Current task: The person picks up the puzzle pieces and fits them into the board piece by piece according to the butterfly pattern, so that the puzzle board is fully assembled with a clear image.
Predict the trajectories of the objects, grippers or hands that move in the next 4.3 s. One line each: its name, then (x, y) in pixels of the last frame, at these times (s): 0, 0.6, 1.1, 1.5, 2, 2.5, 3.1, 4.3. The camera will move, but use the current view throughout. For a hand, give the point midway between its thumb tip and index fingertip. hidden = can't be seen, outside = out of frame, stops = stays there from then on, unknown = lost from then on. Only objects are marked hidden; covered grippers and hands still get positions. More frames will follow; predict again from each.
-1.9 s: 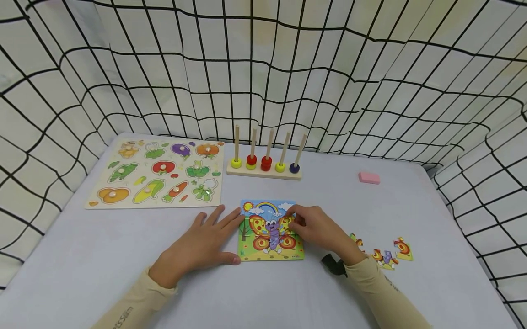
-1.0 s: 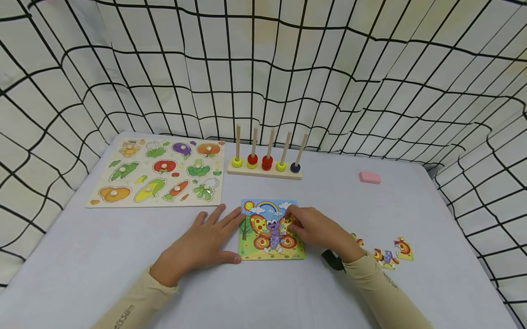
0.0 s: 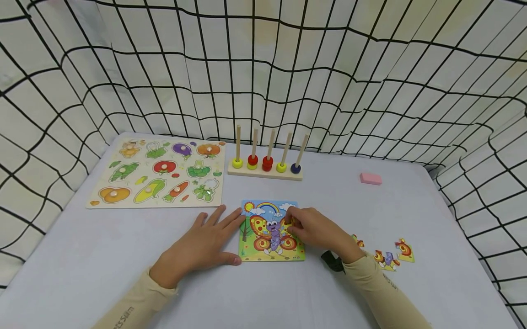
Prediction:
right hand: (276, 226) (276, 229) (276, 230) (288, 228) (319, 227) (337, 234) (339, 242) (337, 248)

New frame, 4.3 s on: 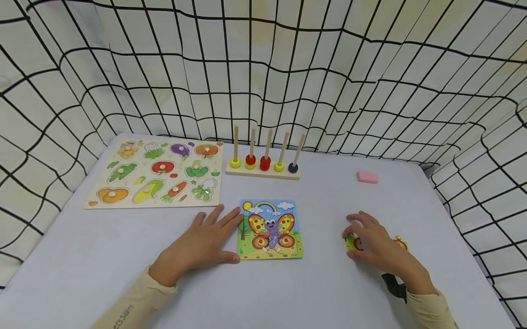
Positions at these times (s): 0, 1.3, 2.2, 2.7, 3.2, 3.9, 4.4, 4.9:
green grass and wing puzzle piece: (354, 243) (355, 242) (352, 243) (353, 241) (345, 236) (320, 233) (300, 233) (282, 238)
right hand: (334, 246) (333, 246) (334, 243) (337, 237) (329, 232) (305, 228) (288, 230) (270, 234)

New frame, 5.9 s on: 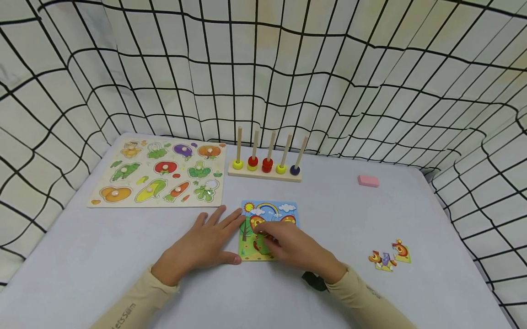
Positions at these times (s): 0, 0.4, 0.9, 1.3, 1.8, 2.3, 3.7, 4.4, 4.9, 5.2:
green grass and wing puzzle piece: (260, 242) (253, 243) stops
right hand: (248, 237) (239, 237) (237, 236) (238, 236) (241, 236) (242, 239) (244, 253) (244, 253) (259, 247) (284, 241)

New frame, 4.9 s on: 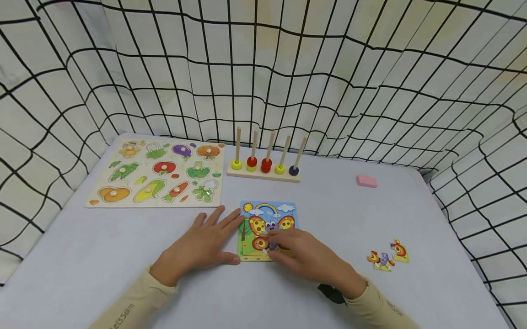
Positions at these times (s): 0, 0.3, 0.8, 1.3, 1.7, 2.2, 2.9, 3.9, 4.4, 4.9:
right hand: (258, 248) (283, 241) (324, 229) (351, 230) (355, 238) (357, 242) (352, 251) (356, 258) stops

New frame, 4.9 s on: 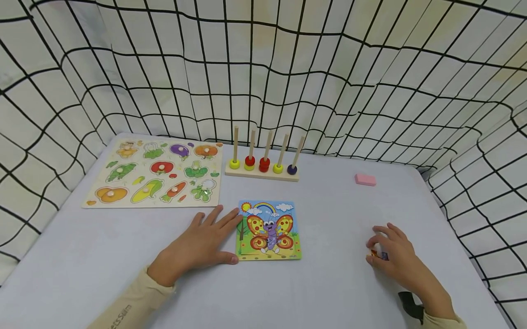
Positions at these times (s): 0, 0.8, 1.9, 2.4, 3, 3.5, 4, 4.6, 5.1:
purple butterfly body puzzle piece: (380, 256) (379, 257) (378, 258) (376, 258) (378, 260) (380, 260) (379, 253) (365, 245) (347, 239)
right hand: (355, 254) (356, 257) (354, 258) (358, 252) (362, 256) (363, 257) (367, 249) (359, 243) (341, 236)

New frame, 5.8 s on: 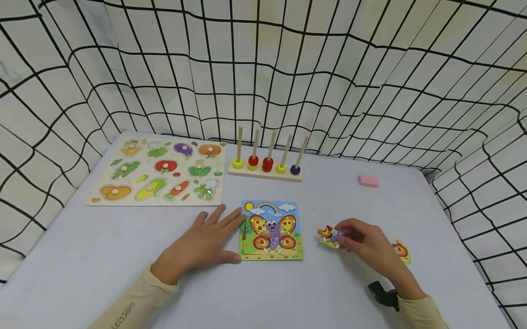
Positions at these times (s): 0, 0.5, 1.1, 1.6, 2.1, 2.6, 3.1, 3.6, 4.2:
purple butterfly body puzzle piece: (331, 237) (312, 238) (294, 239) (279, 241) (273, 241) stops
right hand: (325, 235) (306, 236) (290, 235) (275, 235) (265, 238) stops

